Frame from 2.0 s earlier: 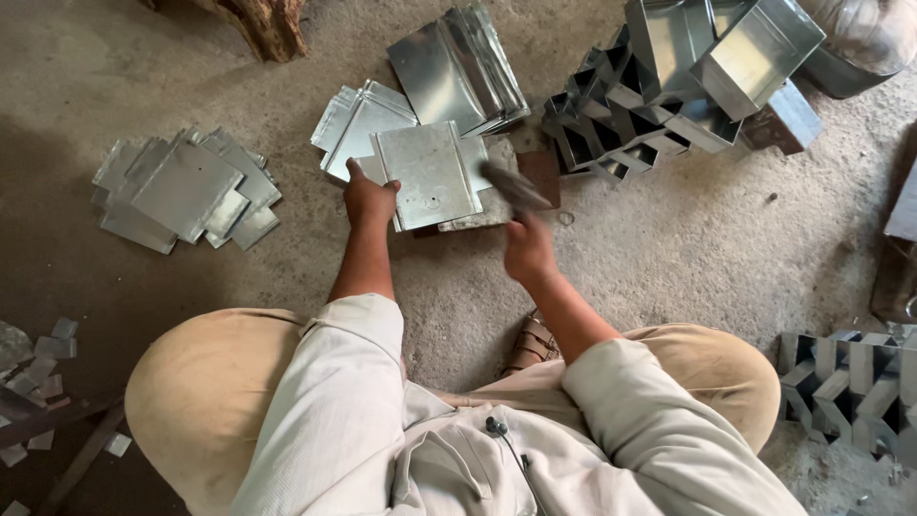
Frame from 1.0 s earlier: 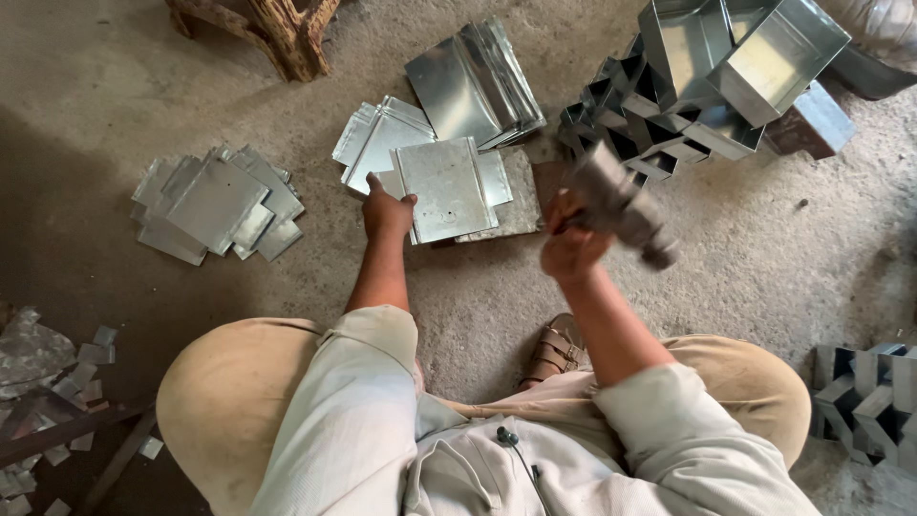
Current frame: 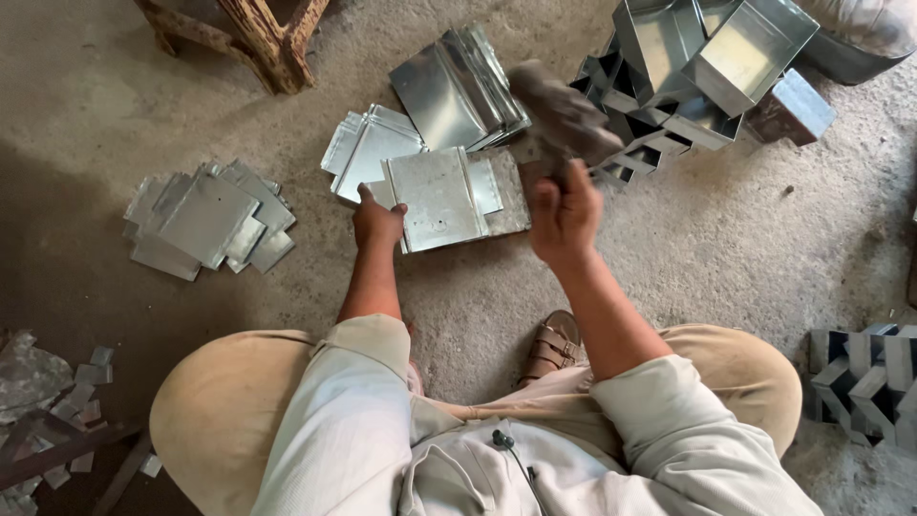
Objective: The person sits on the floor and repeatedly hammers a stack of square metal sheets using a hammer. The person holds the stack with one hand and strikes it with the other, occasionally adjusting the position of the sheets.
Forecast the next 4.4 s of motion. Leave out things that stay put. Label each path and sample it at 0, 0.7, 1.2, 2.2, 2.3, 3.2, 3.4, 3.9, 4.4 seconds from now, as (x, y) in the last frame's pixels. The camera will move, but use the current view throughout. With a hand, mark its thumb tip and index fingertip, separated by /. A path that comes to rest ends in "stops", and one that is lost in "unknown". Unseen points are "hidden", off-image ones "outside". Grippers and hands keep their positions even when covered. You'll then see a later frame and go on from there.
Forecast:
ball-peen hammer: (565, 132) (602, 188) (600, 134) (526, 134) (584, 104) (495, 184) (546, 94) (495, 160) (508, 178)
right hand: (549, 185)/(543, 187) (558, 209)/(555, 192) (560, 184)/(560, 186) (524, 182)/(531, 181) (553, 167)/(557, 169) (509, 211)/(517, 202) (541, 161)/(553, 154) (510, 209)/(516, 194) (518, 209)/(528, 192)

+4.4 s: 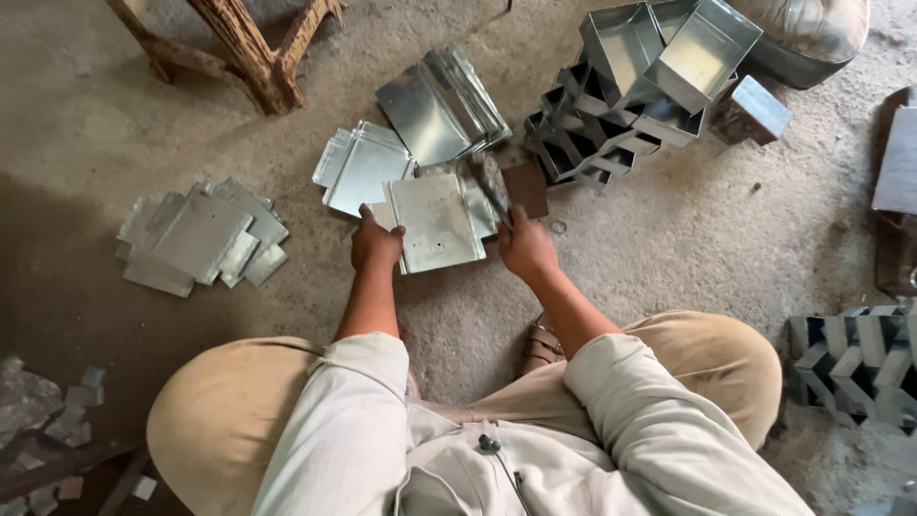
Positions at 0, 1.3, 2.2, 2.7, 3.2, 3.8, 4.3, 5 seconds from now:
ball-peen hammer: (491, 191) (493, 133) (500, 190) (578, 165) (615, 146) (601, 123) (511, 122) (585, 93)
right hand: (502, 220)/(511, 204) (510, 196)/(518, 178) (509, 227)/(519, 211) (528, 193)/(544, 180) (542, 176)/(557, 174) (539, 177)/(552, 171) (518, 194)/(528, 173) (561, 164)/(558, 173)

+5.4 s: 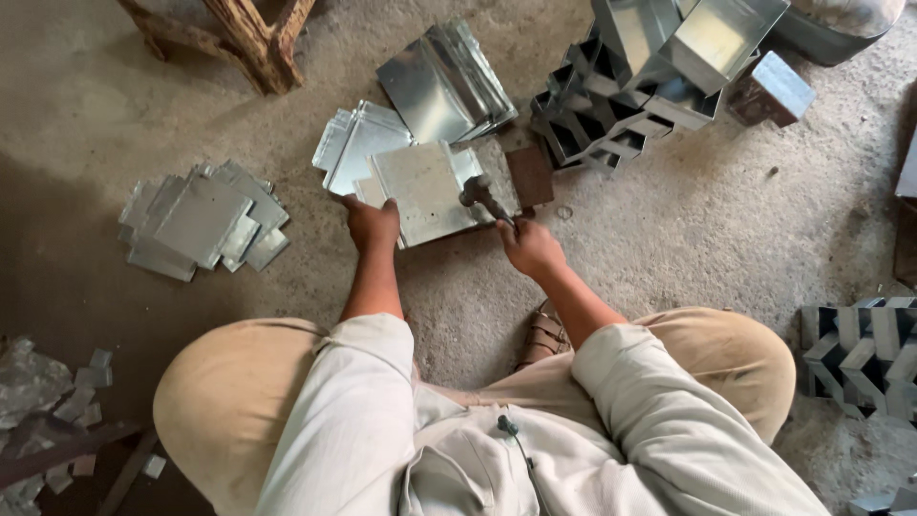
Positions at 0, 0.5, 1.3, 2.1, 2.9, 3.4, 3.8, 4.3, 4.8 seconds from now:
ball-peen hammer: (489, 202) (490, 202) (546, 132) (500, 185) (495, 182) (505, 158) stops
left hand: (392, 202)/(353, 196) (388, 202)/(351, 197) (385, 184)/(348, 172) (382, 187)/(340, 173) (381, 185)/(339, 169) (382, 191)/(344, 175) (381, 194)/(343, 179) stops
right hand: (501, 214)/(512, 227) (497, 222)/(509, 233) (544, 176)/(547, 181) (506, 209)/(520, 215) (501, 207)/(517, 211) (505, 194)/(515, 200) (506, 189)/(518, 198) (502, 190)/(513, 196) (503, 188)/(511, 192)

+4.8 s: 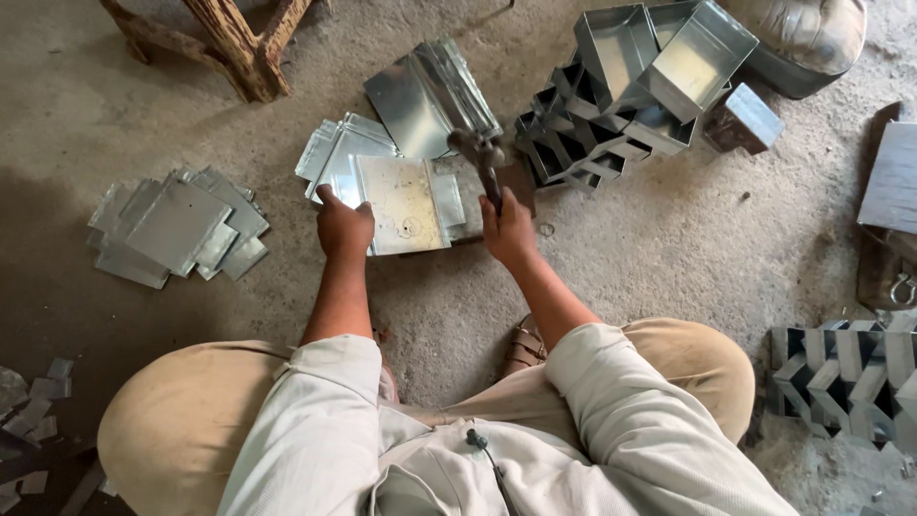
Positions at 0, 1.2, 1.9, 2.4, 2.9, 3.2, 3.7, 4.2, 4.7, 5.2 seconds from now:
ball-peen hammer: (486, 166) (484, 163) (491, 189) (528, 174) (626, 166) (571, 182) (542, 190) (563, 173) (504, 188) (506, 199)
square metal sheet with tabs: (401, 205) (406, 207) (406, 218) (429, 129) (415, 116) stops
square metal sheet with tabs: (345, 153) (345, 153) (345, 153) (345, 153) (448, 197) (455, 203) (439, 207) (418, 202) stops
left hand: (366, 207)/(329, 192) (371, 210)/(333, 193) (366, 212)/(342, 204) (378, 187)/(372, 186) (400, 235)/(392, 209) (410, 219)/(381, 218) (395, 230)/(384, 224) (391, 217)/(355, 222) (387, 215)/(343, 217) (392, 221)/(350, 220)
right hand: (485, 202)/(493, 205) (485, 198)/(495, 205) (486, 209)/(496, 199) (526, 190)/(526, 215) (589, 188)/(592, 209) (551, 210)/(558, 214) (535, 226)/(543, 224) (553, 214)/(553, 214) (502, 219)/(513, 216) (502, 228)/(514, 228)

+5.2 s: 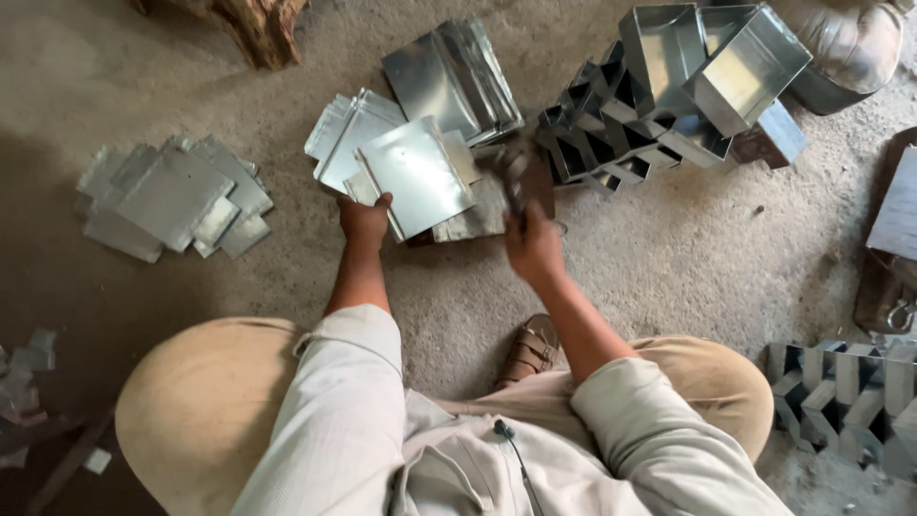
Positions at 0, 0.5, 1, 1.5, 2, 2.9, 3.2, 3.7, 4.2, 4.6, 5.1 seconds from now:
ball-peen hammer: (514, 183) (499, 189) (486, 208) (522, 192) (556, 200) (612, 133) (491, 201) (499, 191) (560, 183) (639, 119) (572, 118)
square metal sheet with tabs: (415, 178) (411, 175) (420, 182) (427, 176) (430, 178) (432, 188) (434, 186) (436, 187) (432, 195) (427, 197) (424, 197)
left hand: (390, 196)/(344, 192) (387, 198)/(344, 195) (394, 202)/(353, 195) (396, 200)/(369, 168) (411, 209)/(382, 172) (411, 215)/(394, 180) (409, 215)/(392, 178) (409, 217)/(395, 179) (408, 224)/(396, 185) (402, 226)/(392, 188) (398, 226)/(389, 187)
right hand: (508, 213)/(520, 214) (504, 216)/(514, 213) (501, 222)/(510, 218) (514, 218)/(518, 198) (513, 214)/(519, 209) (559, 191)/(561, 189) (499, 228)/(510, 219) (496, 233)/(505, 224) (512, 211)/(520, 204) (569, 174)/(571, 177) (551, 178)/(555, 176)

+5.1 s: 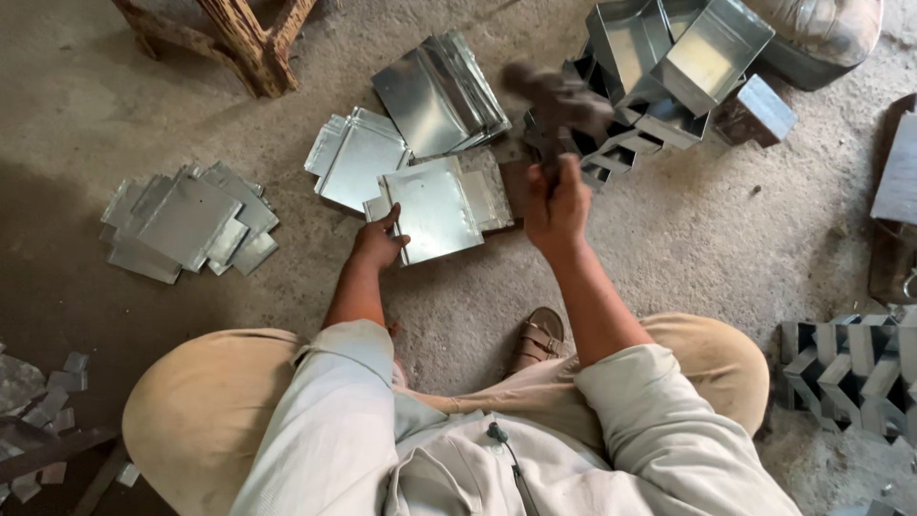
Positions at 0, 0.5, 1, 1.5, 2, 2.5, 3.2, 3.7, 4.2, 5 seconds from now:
ball-peen hammer: (556, 120) (515, 136) (502, 144) (477, 172) (489, 173) (478, 181) (485, 136) (477, 140) (464, 146) (505, 172)
square metal sheet with tabs: (433, 211) (430, 209) (432, 211) (428, 216) (430, 219) (430, 217) (426, 215) (424, 218) (423, 218) (399, 179)
left hand: (409, 239)/(398, 204) (406, 239)/(396, 204) (408, 243)/(399, 205) (404, 248)/(397, 209) (405, 251)/(398, 212) (403, 249)/(396, 209) (399, 252)/(392, 212) (398, 254)/(391, 213) (398, 256)/(389, 214) (384, 220)/(356, 184)
right hand: (543, 179)/(546, 177) (516, 189)/(524, 181) (515, 203)/(518, 185) (500, 224)/(504, 202) (506, 221)/(511, 199) (498, 228)/(503, 205) (498, 190)/(504, 171) (491, 196)/(498, 176) (483, 202)/(489, 186) (511, 219)/(519, 201)

